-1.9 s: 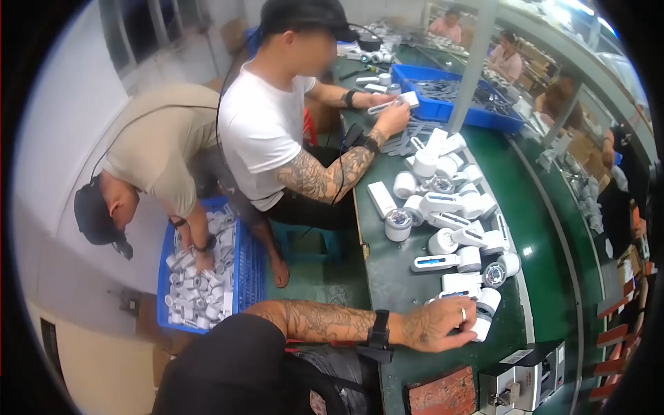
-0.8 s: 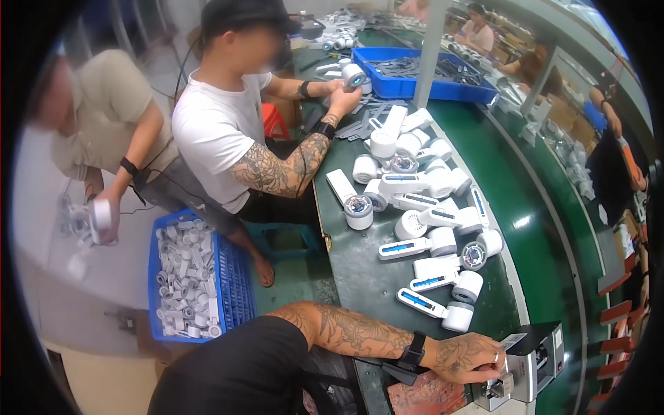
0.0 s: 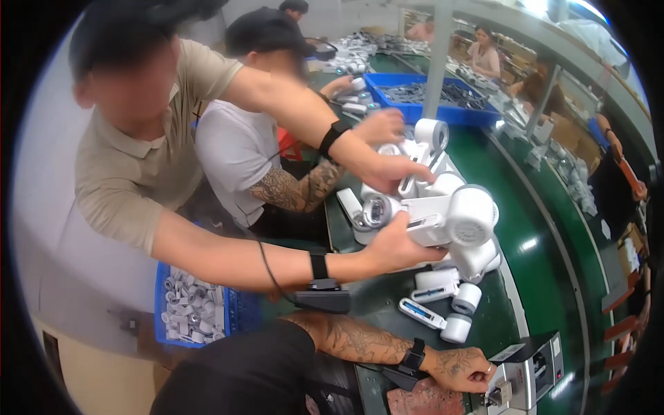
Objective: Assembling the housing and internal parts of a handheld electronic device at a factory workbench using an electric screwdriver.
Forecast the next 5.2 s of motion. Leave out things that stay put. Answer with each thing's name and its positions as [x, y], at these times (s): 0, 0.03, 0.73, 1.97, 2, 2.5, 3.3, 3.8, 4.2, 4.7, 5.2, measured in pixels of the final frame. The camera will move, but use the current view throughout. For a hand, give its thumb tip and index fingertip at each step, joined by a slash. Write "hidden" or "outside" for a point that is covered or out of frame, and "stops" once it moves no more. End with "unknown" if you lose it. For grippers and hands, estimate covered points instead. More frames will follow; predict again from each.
left hand: [485, 390]/[477, 384] [484, 389]/[477, 383] [486, 392]/[480, 386] [438, 344]/[466, 319] [439, 345]/[468, 319] [448, 338]/[471, 300] [439, 338]/[465, 307] [445, 334]/[473, 299] [452, 330]/[477, 292] [455, 356]/[484, 320] outside

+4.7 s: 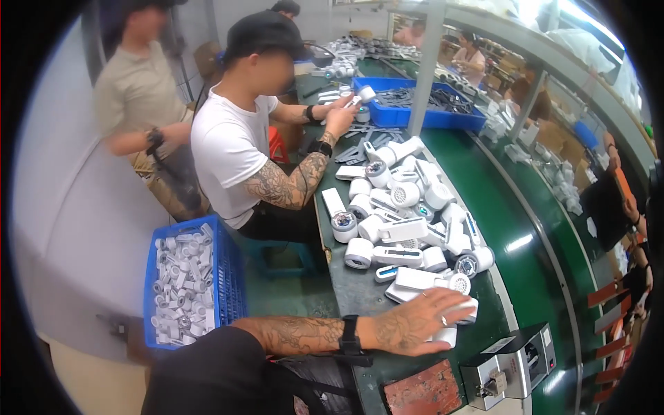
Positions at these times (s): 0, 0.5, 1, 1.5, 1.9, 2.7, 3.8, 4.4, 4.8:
teal electric screwdriver: outside outside hidden outside [540, 404] outside [527, 393] [539, 387] outside
white handheld fan: hidden outside outside outside [447, 401] stops
left hand: [447, 344]/[474, 307] outside outside outside [431, 411]/[453, 398] [433, 408]/[454, 397] [437, 402]/[458, 396] stops
right hand: outside outside outside outside [545, 397]/[538, 380] outside/[504, 398] [529, 384]/[519, 378] [538, 374]/[525, 372] outside/[497, 410]

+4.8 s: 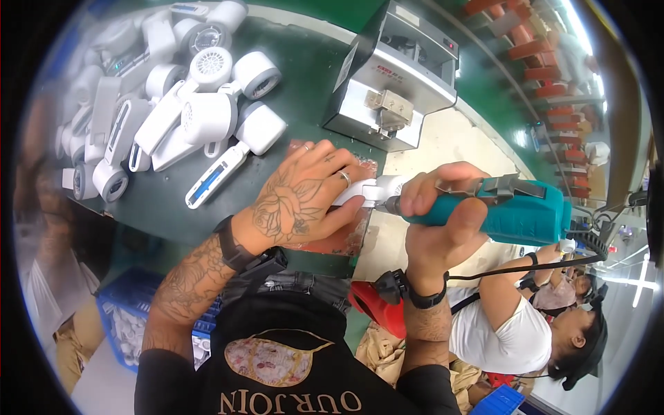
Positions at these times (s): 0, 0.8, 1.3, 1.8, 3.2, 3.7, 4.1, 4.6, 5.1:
teal electric screwdriver: [488, 207] [498, 259] [501, 292] [499, 320] [488, 252] [470, 213] [469, 208] stops
white handheld fan: [361, 192] [372, 224] hidden hidden hidden hidden hidden hidden hidden
white handheld fan: hidden hidden [528, 241] [528, 241] [372, 192] [351, 190] stops
left hand: [352, 201]/[370, 170] [350, 230]/[362, 206] [79, 87]/[78, 72] [489, 188]/[482, 164] [350, 208]/[357, 183] [356, 211]/[356, 185] [355, 212]/[350, 192] [356, 212]/[345, 193] [356, 208]/[354, 183]
right hand: [481, 212]/[443, 168] [510, 273]/[481, 223] [506, 304]/[484, 259] [479, 332]/[476, 288] [496, 291]/[462, 205] [482, 245]/[437, 160] [476, 238]/[432, 154] [468, 228]/[427, 148] [462, 234]/[424, 150]

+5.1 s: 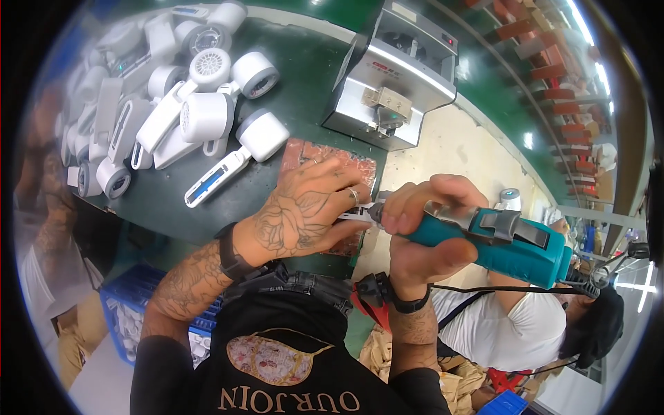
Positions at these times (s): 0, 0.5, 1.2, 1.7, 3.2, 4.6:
teal electric screwdriver: [486, 239] [502, 112] [489, 168] [475, 162] [482, 204] [488, 297]
white handheld fan: [359, 215] [356, 193] [356, 186] [355, 184] [352, 186] [98, 52]
left hand: [361, 225]/[360, 200] [360, 208]/[361, 176] [355, 204]/[361, 174] [354, 206]/[360, 176] [354, 201]/[361, 174] [113, 72]/[112, 56]
right hand: [472, 272]/[435, 170] [501, 90]/[450, 74] [482, 170]/[436, 130] [466, 159]/[427, 141] [477, 205]/[440, 165] [475, 311]/[461, 256]

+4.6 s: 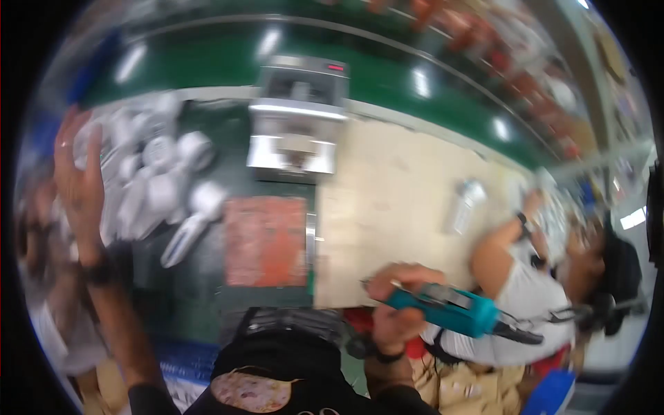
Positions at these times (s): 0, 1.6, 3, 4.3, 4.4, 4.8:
teal electric screwdriver: [441, 306] [363, 111] [366, 173] [377, 219] [377, 219] [445, 266]
white handheld fan: [466, 205] [304, 238] [298, 233] [300, 229] [300, 229] [316, 262]
left hand: [102, 155]/[99, 141] [310, 249]/[314, 219] [309, 249]/[309, 215] [305, 241]/[311, 214] [305, 240]/[312, 213] [306, 269]/[315, 249]
right hand: [421, 322]/[409, 272] [332, 102]/[325, 105] [337, 173]/[328, 165] [349, 227]/[343, 214] [347, 226]/[343, 213] [479, 275]/[430, 244]

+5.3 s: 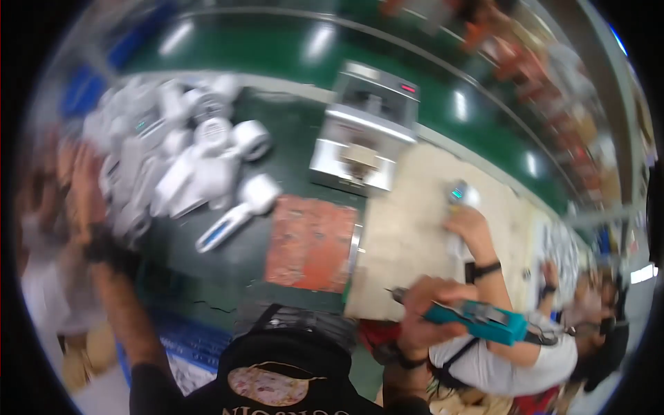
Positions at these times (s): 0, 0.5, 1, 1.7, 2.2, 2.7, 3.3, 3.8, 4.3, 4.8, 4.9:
teal electric screwdriver: [469, 316] [468, 333] [476, 318] [450, 271] [438, 257] [439, 255] [465, 195] [427, 139] [431, 214] [432, 207] [427, 197]
white handheld fan: [458, 211] [458, 211] [444, 243] [359, 257] [357, 256] [357, 260] [360, 242] stops
left hand: [97, 163]/[94, 145] [468, 234]/[454, 208] [441, 254]/[442, 239] [357, 264]/[357, 244] [358, 267]/[357, 245] [354, 268]/[354, 249] [353, 251]/[354, 228] [352, 255]/[353, 226] stops
right hand: [465, 338]/[447, 292] [448, 351]/[438, 307] [453, 320]/[450, 292] [460, 298]/[422, 233] [437, 272]/[406, 223] [431, 267]/[406, 213] [471, 184]/[426, 146] [396, 127]/[383, 136] [407, 211]/[397, 190] [405, 198]/[393, 201] [411, 185]/[394, 185]

